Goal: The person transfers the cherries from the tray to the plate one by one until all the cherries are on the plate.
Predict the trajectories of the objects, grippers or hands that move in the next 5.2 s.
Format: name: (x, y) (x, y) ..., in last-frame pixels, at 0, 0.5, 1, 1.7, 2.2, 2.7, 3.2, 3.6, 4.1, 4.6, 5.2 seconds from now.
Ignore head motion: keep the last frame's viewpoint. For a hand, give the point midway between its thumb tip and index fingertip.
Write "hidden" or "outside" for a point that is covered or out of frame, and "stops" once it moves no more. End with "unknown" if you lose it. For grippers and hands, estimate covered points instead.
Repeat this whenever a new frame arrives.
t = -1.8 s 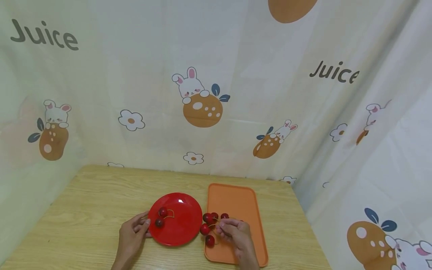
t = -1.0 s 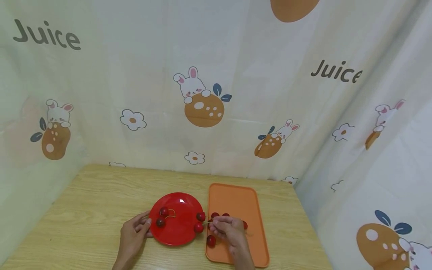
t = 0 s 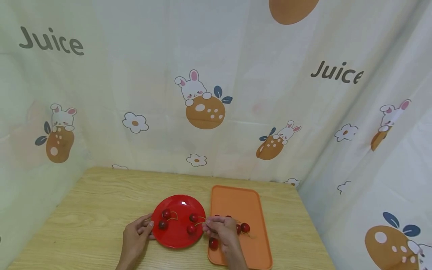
pair of red cherries on joined stems: (193, 224) (188, 224) (185, 223) (181, 223) (180, 223) (180, 222) (178, 220) stops
right hand: (213, 218) (208, 216) (204, 215) (200, 214) (199, 212) (199, 214) (196, 214) (194, 217) (193, 219) (195, 218) (206, 217)

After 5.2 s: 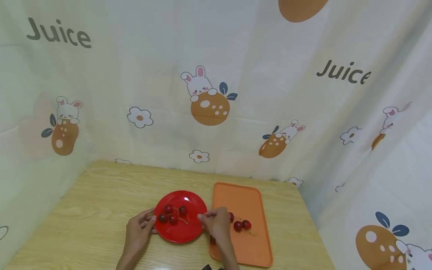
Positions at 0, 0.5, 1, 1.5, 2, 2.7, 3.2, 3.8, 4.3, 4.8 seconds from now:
right hand: (208, 213) (225, 214) (235, 221) (235, 225) (231, 232) (232, 231) (233, 232) (234, 230) stops

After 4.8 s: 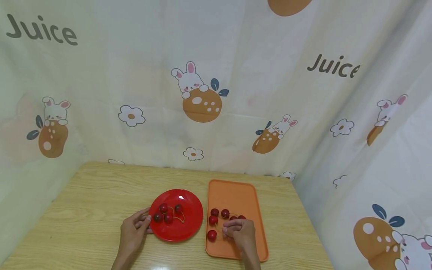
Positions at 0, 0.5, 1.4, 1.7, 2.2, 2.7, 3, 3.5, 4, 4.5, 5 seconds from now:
pair of red cherries on joined stems: (213, 228) (213, 226) (205, 219) (202, 219) (200, 218) (197, 218) (195, 219) (192, 220) (190, 220) (187, 219) (185, 220)
right hand: (230, 224) (230, 223) (222, 217) (220, 218) (217, 217) (214, 217) (212, 217) (209, 216) (206, 216) (204, 214) (202, 216)

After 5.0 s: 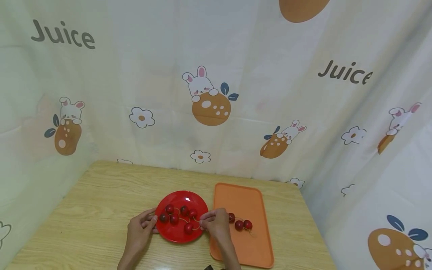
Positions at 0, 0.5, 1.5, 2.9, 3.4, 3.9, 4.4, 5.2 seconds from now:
right hand: (208, 218) (208, 219) (208, 218) (233, 215) (250, 214) (261, 217) (267, 223) (265, 230)

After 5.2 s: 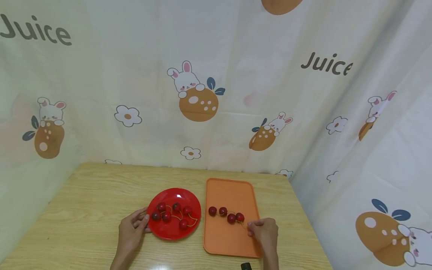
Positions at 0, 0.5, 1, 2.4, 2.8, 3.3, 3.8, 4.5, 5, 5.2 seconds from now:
single red cherry with stem: (240, 218) (240, 217) (240, 217) (239, 216) (240, 215) (240, 213) (239, 211) (233, 208) (228, 207) (225, 206)
right hand: (257, 223) (253, 222) (253, 220) (253, 216) (254, 216) (253, 215) (252, 214) (246, 212) (241, 212) (238, 211)

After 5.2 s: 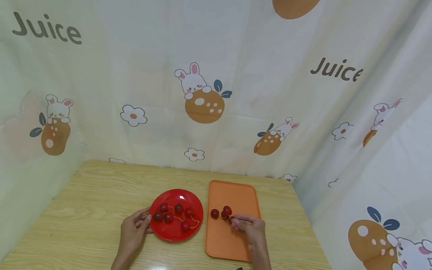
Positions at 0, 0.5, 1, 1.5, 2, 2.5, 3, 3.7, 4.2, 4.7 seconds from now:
single red cherry with stem: (227, 210) (221, 209) (215, 209) (208, 208) (204, 207) (199, 206) (196, 207) stops
right hand: (241, 215) (236, 214) (230, 213) (223, 212) (219, 210) (214, 208) (211, 207) stops

